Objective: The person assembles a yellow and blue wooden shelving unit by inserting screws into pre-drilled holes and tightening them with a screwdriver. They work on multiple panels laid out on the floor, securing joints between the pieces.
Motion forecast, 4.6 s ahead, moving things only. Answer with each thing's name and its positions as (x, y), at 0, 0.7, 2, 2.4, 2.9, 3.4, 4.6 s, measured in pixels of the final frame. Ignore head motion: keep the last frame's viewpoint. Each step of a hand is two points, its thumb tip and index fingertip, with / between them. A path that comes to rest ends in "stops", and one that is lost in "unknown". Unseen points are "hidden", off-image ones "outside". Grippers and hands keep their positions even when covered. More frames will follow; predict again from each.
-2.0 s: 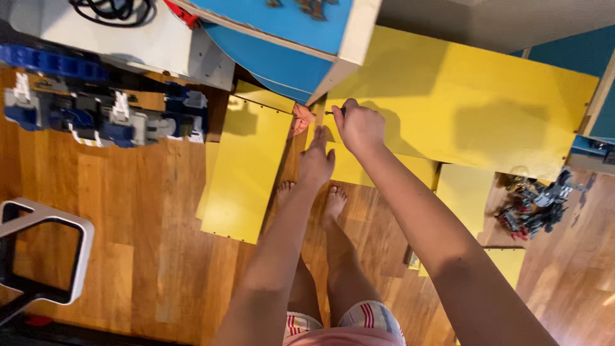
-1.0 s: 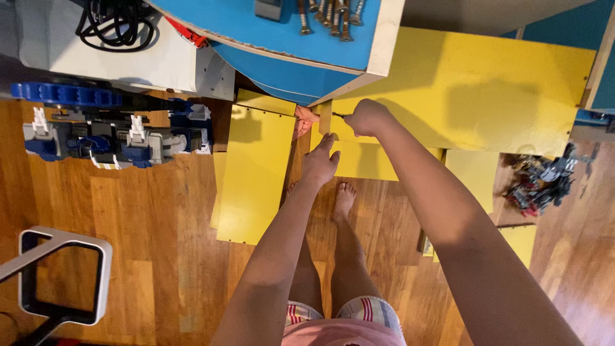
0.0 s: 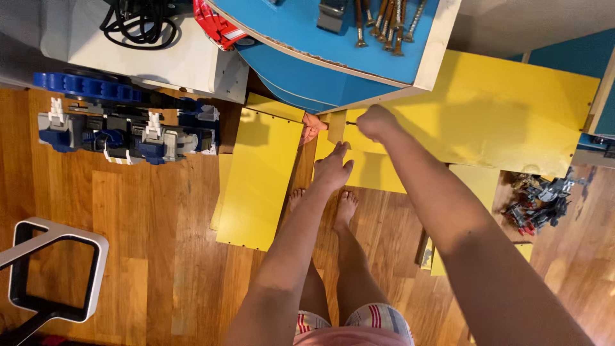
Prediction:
black-handled screwdriver: (355, 123) hidden hidden hidden hidden hidden (339, 153)
left hand: (350, 162)/(343, 141) (352, 155)/(343, 148) (347, 127)/(350, 124) (332, 138)/(333, 139) (329, 132)/(325, 131) (331, 138)/(334, 131) (337, 139)/(341, 131)
right hand: (369, 131)/(370, 136) (349, 143)/(348, 139) (347, 120)/(351, 115) (331, 123)/(335, 139) (320, 123)/(325, 139) (325, 134)/(327, 147) (327, 147)/(328, 146)

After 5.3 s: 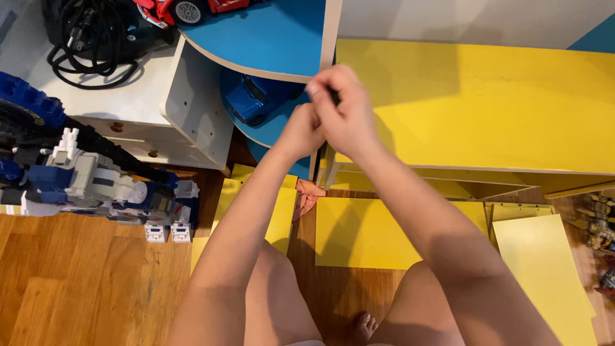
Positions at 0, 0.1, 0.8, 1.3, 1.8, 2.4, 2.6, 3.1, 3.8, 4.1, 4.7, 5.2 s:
black-handled screwdriver: (332, 95) (345, 91) (351, 107) (344, 115) (347, 116) (350, 118) (351, 109) (406, 120) (401, 144) (396, 147) (392, 146) (381, 128)
left hand: (335, 123)/(334, 123) (340, 124)/(337, 122) (348, 149)/(333, 125) (341, 159)/(326, 121) (341, 162)/(328, 124) (340, 170)/(337, 125) (343, 136)/(341, 115) (353, 139)/(353, 135) (350, 141)/(354, 132) (355, 140)/(358, 133) (322, 130)/(319, 135) (307, 126)/(310, 117)
right hand: (318, 83)/(322, 94) (332, 76)/(329, 85) (360, 79)/(350, 92) (349, 68)/(349, 96) (340, 92)/(340, 114) (343, 89)/(351, 109) (354, 69)/(350, 86) (462, 94)/(435, 111) (432, 140)/(422, 143) (422, 147)/(419, 144) (409, 153)/(414, 148) (387, 129)/(403, 109)

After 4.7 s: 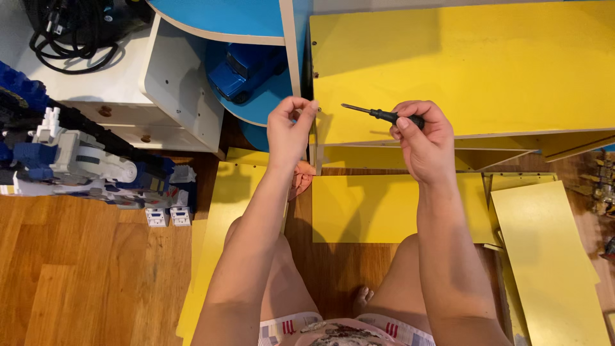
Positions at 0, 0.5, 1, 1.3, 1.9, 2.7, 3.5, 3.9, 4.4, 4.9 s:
black-handled screwdriver: (384, 115) (373, 99) (336, 82) (332, 80) (327, 73) hidden hidden hidden (342, 85) (365, 85)
left hand: (315, 105)/(312, 111) (301, 105)/(304, 96) (301, 105)/(305, 98) (309, 108)/(314, 102) (330, 91)/(331, 77) (332, 99)/(332, 96) (326, 104)/(334, 98) (332, 105)/(334, 100) (343, 104)/(338, 101) (337, 119)/(327, 97)
right hand: (402, 121)/(406, 115) (380, 99)/(395, 77) (339, 82)/(340, 58) (331, 79)/(332, 55) (322, 74)/(325, 53) (325, 46)/(340, 84) (311, 46)/(321, 82) (326, 47)/(333, 80) (337, 45)/(344, 73) (425, 21)/(408, 63)

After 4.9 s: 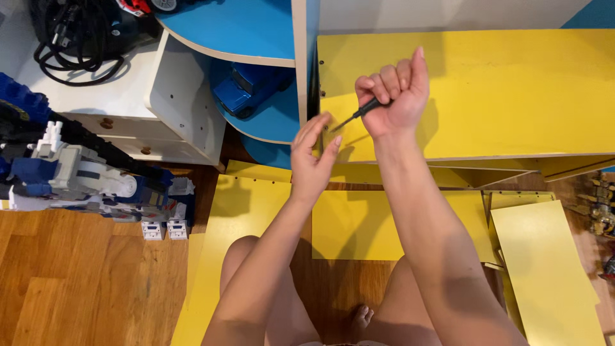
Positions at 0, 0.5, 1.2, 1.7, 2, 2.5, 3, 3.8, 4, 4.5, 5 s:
black-handled screwdriver: (365, 109) (419, 93) outside hidden hidden hidden hidden hidden hidden hidden hidden
long green-handled screwdriver: hidden hidden hidden hidden hidden hidden hidden (443, 115) (414, 127) (409, 145) (405, 134)
small metal screw: hidden (355, 129) outside outside hidden hidden hidden hidden hidden hidden hidden
left hand: (337, 140)/(328, 118) (361, 122)/(373, 123) outside unknown
right hand: (425, 49)/(407, 88) (470, 55)/(448, 80) outside unknown

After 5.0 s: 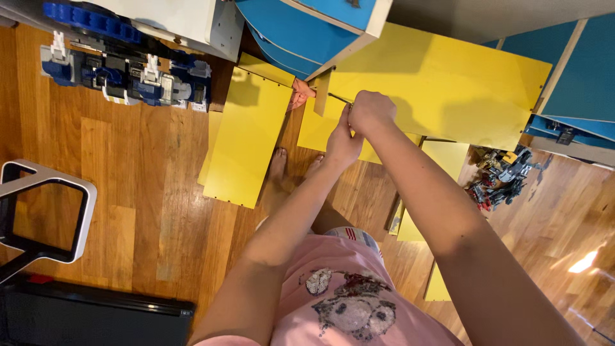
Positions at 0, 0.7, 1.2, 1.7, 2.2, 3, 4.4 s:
long green-handled screwdriver: (350, 103) (361, 98) (365, 90) (373, 107) (366, 102) (365, 110) (358, 105)
left hand: (362, 131)/(345, 104) (363, 140)/(360, 116) (360, 138)/(357, 120) (360, 138)/(355, 118) (367, 132)/(356, 105) (360, 119)/(359, 113) (364, 121)/(363, 112)
right hand: (355, 121)/(362, 115) (369, 120)/(366, 111) (383, 103)/(377, 100) (380, 117)/(377, 111) (377, 118)/(373, 112) (371, 118)/(373, 120) (371, 124)/(369, 114)

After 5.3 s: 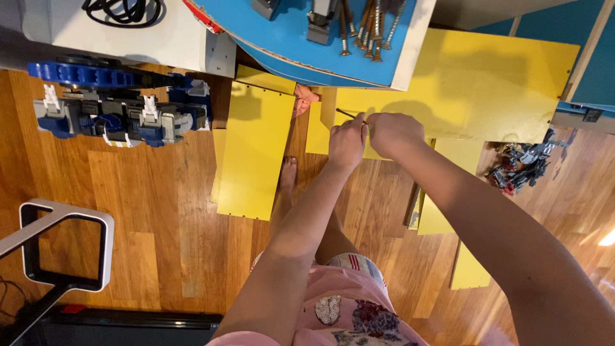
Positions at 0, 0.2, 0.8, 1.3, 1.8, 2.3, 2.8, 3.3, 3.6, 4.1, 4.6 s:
black-handled screwdriver: hidden hidden hidden hidden outside outside outside outside outside outside (350, 158)
long green-handled screwdriver: (361, 120) (358, 120) (487, 124) outside outside outside outside outside outside hidden hidden
left hand: (365, 127)/(361, 116) (366, 133)/(363, 115) (479, 164)/(482, 150) outside outside outside outside outside unknown
right hand: (376, 135)/(371, 129) (374, 143)/(367, 133) (493, 198)/(535, 166) outside outside outside outside outside outside (519, 335)/outside (359, 167)/(354, 164)

